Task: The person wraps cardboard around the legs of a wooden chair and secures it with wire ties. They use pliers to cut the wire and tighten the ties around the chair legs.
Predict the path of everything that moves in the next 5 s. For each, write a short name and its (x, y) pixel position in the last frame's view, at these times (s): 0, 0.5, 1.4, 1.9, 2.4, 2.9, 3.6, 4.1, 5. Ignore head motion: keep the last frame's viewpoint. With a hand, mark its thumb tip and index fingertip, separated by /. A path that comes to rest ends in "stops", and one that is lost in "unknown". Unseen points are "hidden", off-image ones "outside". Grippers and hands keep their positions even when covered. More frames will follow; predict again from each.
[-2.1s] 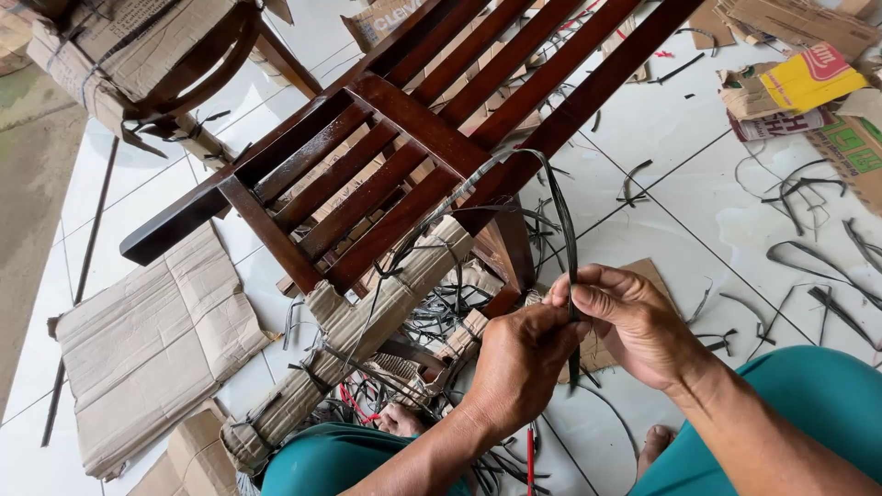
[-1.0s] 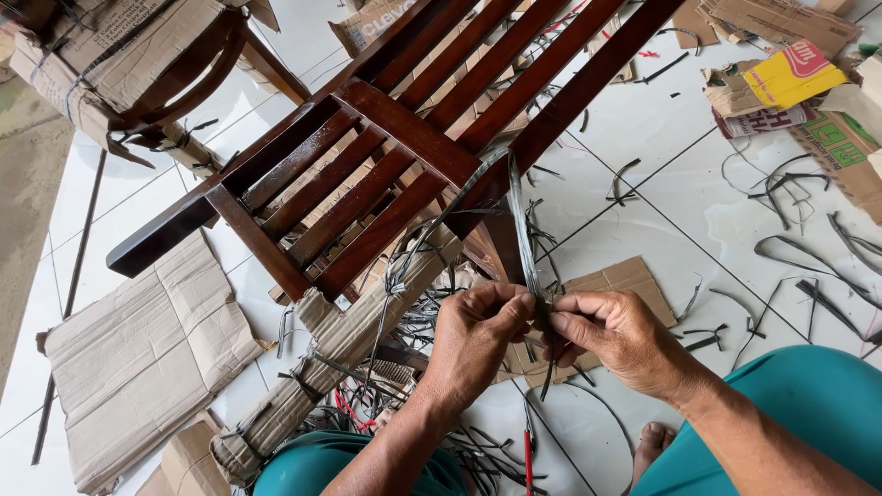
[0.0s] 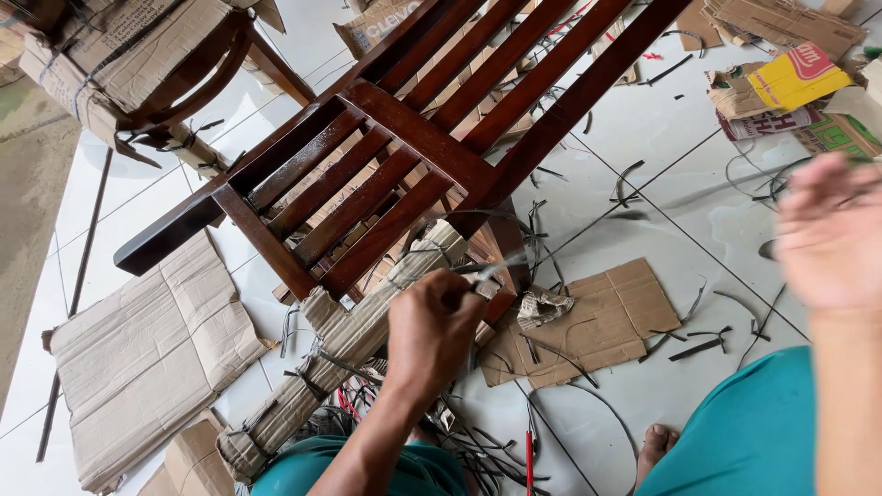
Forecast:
dark grey plastic tie strip: (489, 271) (293, 226) (462, 316) (455, 311) (444, 289) (420, 292) (432, 263) (406, 232) (416, 279)
left hand: (471, 307)/(477, 304) (271, 259)/(276, 254) (418, 310)/(417, 328) (398, 278)/(387, 298) (391, 278)/(390, 282) (386, 256)/(395, 260) (422, 277)/(436, 271) (410, 261)/(417, 281) (415, 276)/(418, 265)
right hand: (785, 195)/(764, 188) (838, 195)/(835, 171) (507, 322)/(512, 338) (493, 321)/(484, 334) (444, 298)/(435, 297) (431, 294)/(428, 292) (437, 256)/(448, 273) (424, 241)/(418, 234) (425, 288)/(430, 294)

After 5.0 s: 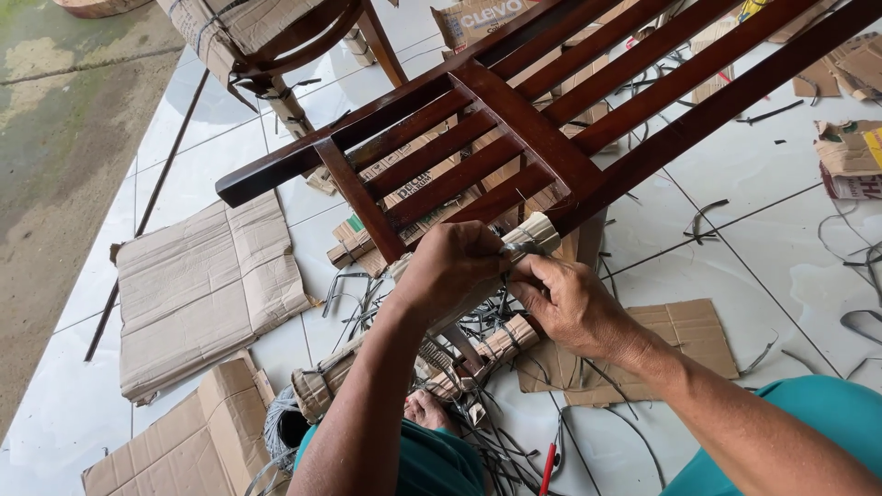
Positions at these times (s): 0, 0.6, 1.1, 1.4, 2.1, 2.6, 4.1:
dark grey plastic tie strip: (506, 269) (510, 275) (497, 272) (491, 270) (498, 249) (487, 243) (524, 228)
left hand: (505, 266)/(508, 256) (506, 266)/(500, 245) (490, 256)/(485, 259) (470, 242)/(459, 248) (490, 227)/(490, 227) (484, 221)/(485, 226) (499, 231)/(499, 222)
right hand: (514, 279)/(516, 287) (536, 250)/(517, 227) (513, 255)/(520, 272) (518, 296)/(522, 305) (511, 255)/(513, 280) (516, 260)/(523, 288) (522, 269)/(529, 262)

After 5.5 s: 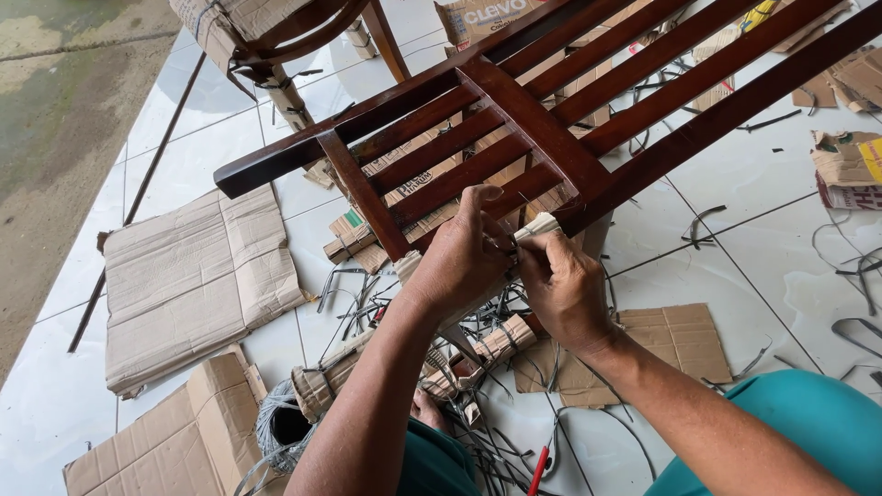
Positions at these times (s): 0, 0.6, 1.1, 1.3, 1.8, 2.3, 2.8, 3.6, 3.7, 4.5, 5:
red utility knife: (540, 467) (540, 467) (540, 467) (540, 467) (540, 467) (540, 467) (547, 487) (572, 356) (551, 355) (660, 346) (594, 479)
dark grey plastic tie strip: (510, 249) (505, 258) (504, 254) (502, 264) (508, 279) (534, 311) (490, 256) (481, 268) (486, 267) (503, 270) (503, 270)
left hand: (505, 265)/(500, 200) (498, 261)/(498, 179) (506, 274)/(497, 274) (489, 256)/(483, 265) (483, 258)/(474, 256) (524, 290)/(536, 297) (517, 277)/(498, 311) (473, 286)/(466, 307) (482, 288)/(476, 312) (495, 270)/(500, 267) (520, 270)/(523, 275)
right hand: (518, 249)/(516, 246) (514, 258)/(506, 261) (512, 258)/(509, 267) (518, 266)/(514, 275) (537, 310)/(532, 317) (570, 317)/(567, 344) (528, 450)/(562, 484) (562, 376)/(548, 378) (552, 372)/(539, 379) (620, 341)/(615, 352) (574, 395)/(576, 399)

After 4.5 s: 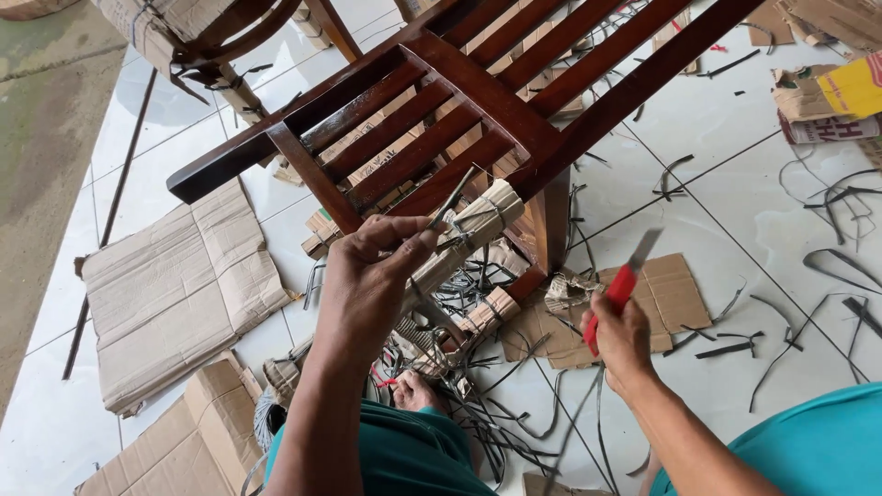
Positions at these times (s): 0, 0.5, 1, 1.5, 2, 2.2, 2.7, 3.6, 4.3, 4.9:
red utility knife: (619, 289) (544, 433) stops
dark grey plastic tie strip: (452, 200) (451, 202) (509, 230) (604, 223) (579, 239) (574, 239) (567, 243) (569, 244) (586, 247) (483, 194)
left hand: (440, 231)/(447, 229) (467, 229)/(475, 235) (488, 199)/(492, 213) (586, 287)/(577, 270) (576, 270)/(564, 284) (571, 274)/(577, 284) (571, 266)/(567, 272) (563, 268)/(566, 272) (500, 225)/(497, 205) (485, 233)/(484, 203)
right hand: (594, 295)/(592, 306) (558, 353)/(560, 357) (547, 290)/(533, 286) (588, 249)/(576, 242) (585, 261)/(571, 257) (583, 260)/(570, 262) (583, 266)/(579, 270) (586, 262)/(574, 265) (708, 189)/(718, 187) (590, 269)/(596, 192)

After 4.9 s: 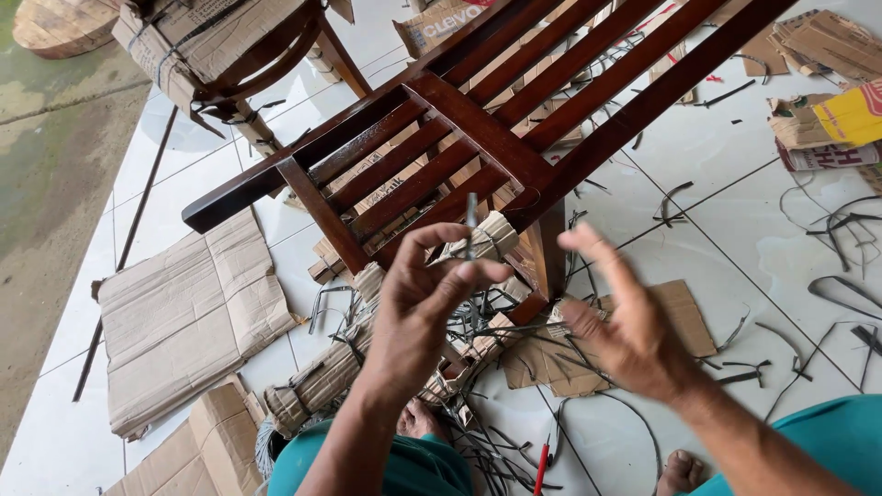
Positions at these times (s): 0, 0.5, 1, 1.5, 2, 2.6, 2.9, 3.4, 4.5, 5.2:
dark grey plastic tie strip: (470, 234) (437, 275) (340, 304) (414, 283) (421, 281) (428, 280) (416, 250) (431, 314) (418, 294) (413, 301)
left hand: (472, 270)/(471, 242) (415, 290)/(405, 259) (295, 299)/(293, 335) (381, 280)/(392, 280) (402, 268)/(404, 275) (413, 272)/(405, 276) (403, 264)/(407, 263) (420, 293)/(427, 293) (414, 303)/(420, 304) (407, 300)/(421, 290)
right hand: (575, 304)/(584, 228) (566, 286)/(547, 296) (523, 331)/(514, 337) (451, 316)/(449, 318) (447, 305)/(444, 304) (447, 290)/(434, 281) (442, 308)/(431, 313) (441, 338)/(430, 352) (429, 285)/(436, 311) (423, 309)/(426, 319)

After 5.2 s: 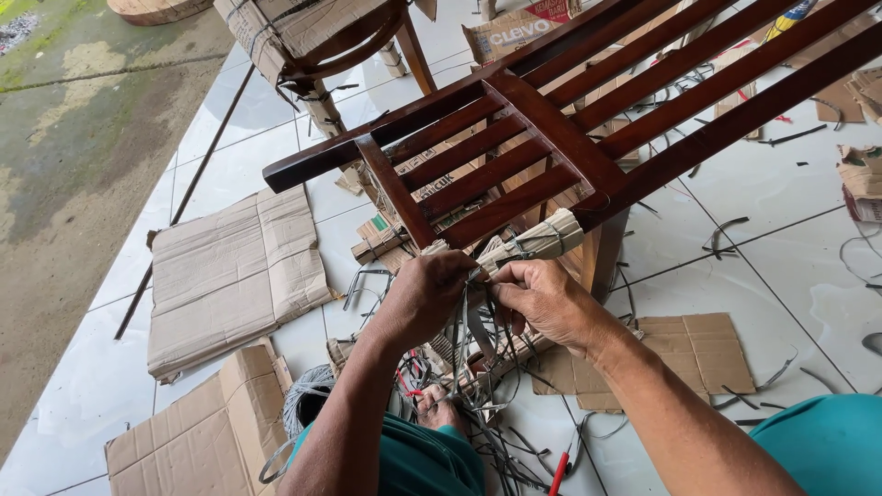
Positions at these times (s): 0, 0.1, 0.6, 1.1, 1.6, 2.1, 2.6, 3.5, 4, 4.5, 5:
dark grey plastic tie strip: (475, 280) (467, 281) (459, 272) (456, 261) (461, 267) (461, 277) (466, 276) (463, 279) (472, 281) (462, 270) (474, 273)
left hand: (471, 277)/(483, 271) (469, 274)/(481, 272) (470, 267)/(470, 268) (465, 268)/(465, 266) (471, 278)/(464, 277) (477, 290)/(474, 284) (465, 283)/(465, 279) (214, 272)/(158, 307) (443, 285)/(443, 278) (449, 267)/(442, 273) (458, 268)/(446, 272)
right hand: (485, 288)/(485, 299) (488, 293)/(485, 301) (470, 308)/(472, 317) (467, 292)/(485, 286) (479, 277)/(483, 270) (494, 274)/(490, 271) (490, 297)/(500, 304) (501, 313)/(506, 324) (496, 290)/(504, 314) (482, 233)/(487, 255) (499, 254)/(502, 277)

